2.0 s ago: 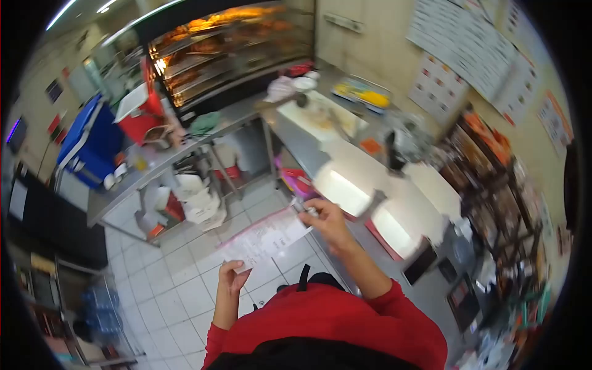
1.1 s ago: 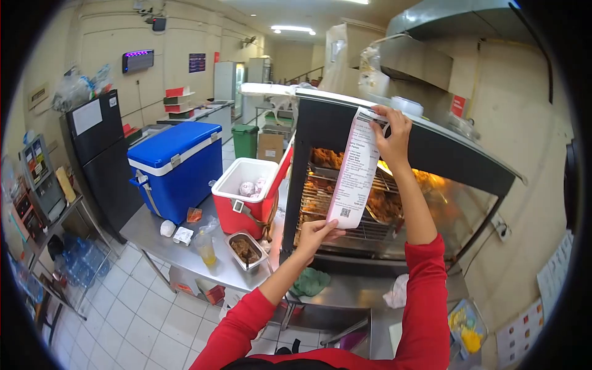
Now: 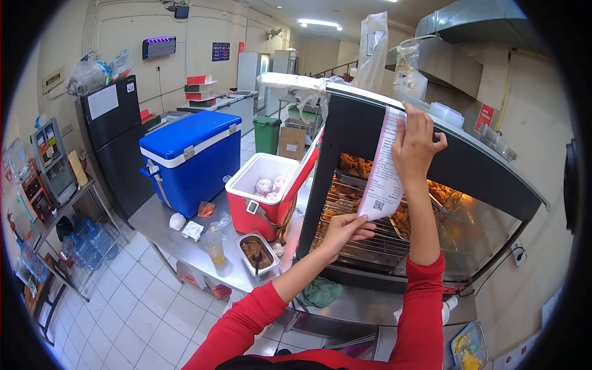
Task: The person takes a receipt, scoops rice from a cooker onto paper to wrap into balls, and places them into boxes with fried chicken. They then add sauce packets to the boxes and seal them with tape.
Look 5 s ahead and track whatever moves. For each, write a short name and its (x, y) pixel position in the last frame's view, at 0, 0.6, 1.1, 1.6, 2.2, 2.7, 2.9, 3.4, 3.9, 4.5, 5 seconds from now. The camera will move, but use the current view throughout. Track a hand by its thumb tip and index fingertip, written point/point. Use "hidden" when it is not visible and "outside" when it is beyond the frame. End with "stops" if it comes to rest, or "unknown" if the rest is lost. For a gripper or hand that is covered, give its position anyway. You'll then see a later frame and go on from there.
long printed receipt: (384, 166) (389, 149) (429, 155) hidden hidden hidden hidden hidden hidden hidden hidden
left hand: (364, 215)/(370, 219) (231, 317)/(244, 318) (94, 314)/(98, 313) (141, 336)/(144, 339) (100, 257)/(102, 261) (129, 196)/(130, 199) (141, 187)/(142, 190) (193, 154)/(192, 156) (245, 153)/(242, 154) (317, 152)/(316, 154) (384, 149)/(388, 146)
right hand: (399, 120)/(403, 112) (401, 119)/(412, 111) (447, 136)/(441, 115) (184, 164)/(187, 161) (124, 209)/(130, 208) (157, 195)/(163, 197) (165, 159)/(169, 158) (205, 152)/(208, 155) (254, 169)/(258, 174) (314, 166)/(315, 171) (379, 165)/(379, 168)

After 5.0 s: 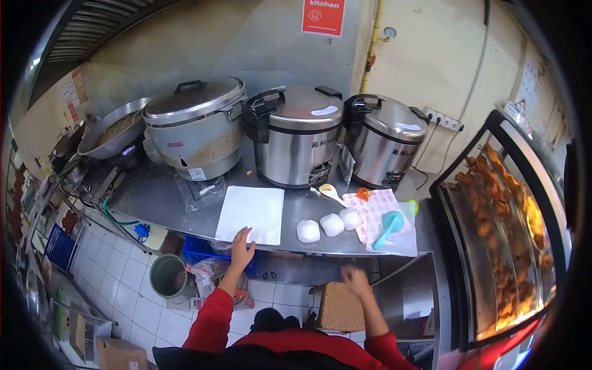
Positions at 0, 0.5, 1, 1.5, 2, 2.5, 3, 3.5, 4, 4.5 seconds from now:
hinged rice cooker lid: (301, 106) (301, 106) (296, 108) (297, 106) (297, 109) (295, 109) (294, 109) (323, 76) (355, 62) (354, 68)
left hand: (252, 243)/(250, 229) (259, 227)/(259, 214) (261, 225)/(258, 212) (263, 224)/(259, 212) (259, 226)/(259, 212) (262, 224)/(258, 211) (261, 224)/(256, 212) (261, 228)/(258, 215) (260, 232)/(258, 221) (260, 226)/(259, 213)
right hand: (342, 275)/(344, 274) (257, 99)/(260, 91) (254, 97)/(271, 98) (255, 95)/(270, 100) (255, 94)/(272, 97) (254, 98)/(268, 102) (250, 97)/(263, 102) (288, 33)/(293, 38) (364, 19)/(363, 24) (384, 46)/(381, 48)

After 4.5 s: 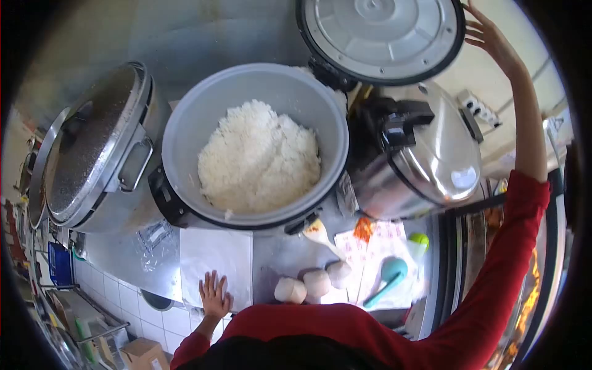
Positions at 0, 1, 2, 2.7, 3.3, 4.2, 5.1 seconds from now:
teal rice scoop: (390, 277) (431, 262) (254, 121) (236, 180) (243, 185) (217, 255) (388, 267)
round portion of rice: hidden hidden hidden hidden (236, 195) (209, 262) (214, 270)
left hand: (227, 295)/(223, 278) (210, 280)/(201, 265) (159, 217)/(137, 187) (158, 211)/(135, 185) (158, 208)/(134, 187) outside outside
right hand: (476, 11)/(459, 8) (414, 289)/(425, 282) (257, 118)/(267, 120) (235, 178)/(248, 177) (246, 184)/(261, 191) (227, 272)/(231, 274) (382, 278)/(391, 280)

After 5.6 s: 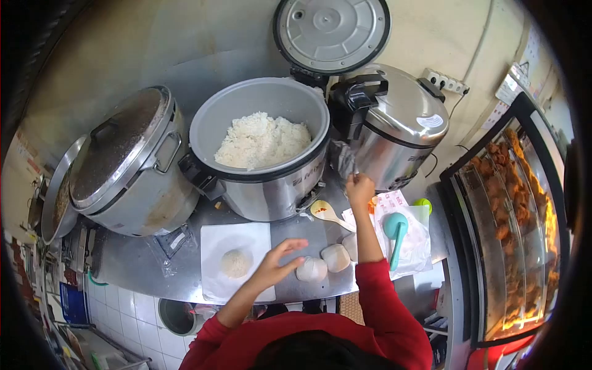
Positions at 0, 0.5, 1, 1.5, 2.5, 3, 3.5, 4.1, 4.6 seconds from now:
silver foil seasoning pouch: (343, 161) (290, 231) (259, 236) (237, 237) (242, 234) (252, 242) (239, 244) (311, 213) (293, 219)
left hand: (303, 262)/(303, 242) (293, 260)/(291, 250) (246, 299)/(222, 279) (207, 301)/(208, 298) (200, 296)/(198, 294) (196, 292)/(196, 289) (197, 292)/(196, 289) (195, 279)/(197, 277) (196, 272)/(197, 271)
right hand: (350, 174)/(355, 183) (312, 259)/(323, 246) (275, 256)/(279, 251) (254, 255)/(259, 249) (258, 252)/(263, 248) (272, 257)/(277, 250) (262, 254)/(267, 249) (306, 230)/(296, 230) (249, 276)/(247, 264)

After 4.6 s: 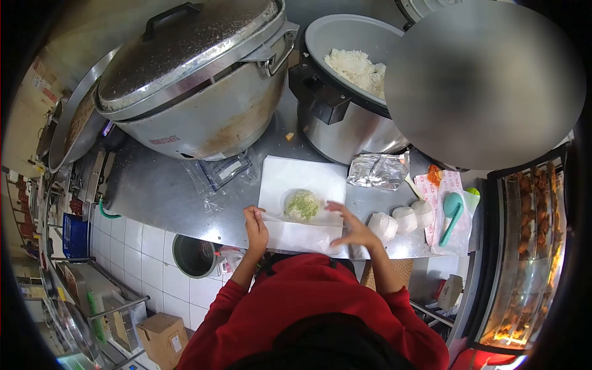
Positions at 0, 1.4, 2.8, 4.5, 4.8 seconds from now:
white wrapping paper sheet: (302, 205) (308, 213) (307, 226) (305, 215) (308, 212)
left hand: (256, 211)/(257, 210) (299, 248)/(314, 237) (297, 242)/(315, 234) (292, 230)/(289, 226) (293, 213)/(294, 202)
right hand: (334, 225)/(331, 210) (317, 181)/(315, 168) (323, 234)/(319, 228) (318, 227)/(324, 219) (319, 228)/(322, 222)

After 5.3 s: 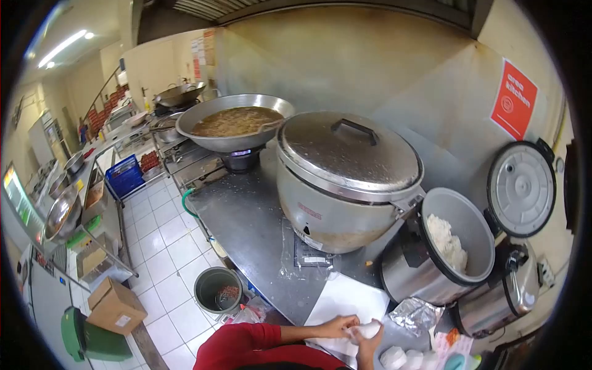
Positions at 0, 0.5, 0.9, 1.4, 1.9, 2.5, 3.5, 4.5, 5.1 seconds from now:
teal rice scoop: (455, 363) (455, 363) (455, 363) (455, 363) (457, 363) (451, 225) (425, 259) (476, 266) (363, 305)
white wrapping paper sheet: (365, 330) (353, 353) (423, 354) (445, 336) stops
round portion of rice: hidden hidden hidden hidden hidden hidden (424, 259) (478, 258) hidden
left hand: (350, 337)/(355, 328) (353, 357)/(365, 342) (368, 323)/(376, 303) (369, 325)/(375, 309) (369, 322)/(376, 309) (417, 262)/(405, 240) (427, 253)/(408, 231) (350, 322)/(352, 306) (308, 341)/(314, 336)
right hand: (355, 330)/(373, 322) (352, 359)/(346, 340) (430, 344)/(429, 347) (447, 334)/(458, 335) outside (462, 231)/(462, 232) (434, 247)/(439, 258) (477, 271)/(476, 288) (373, 315)/(379, 316)

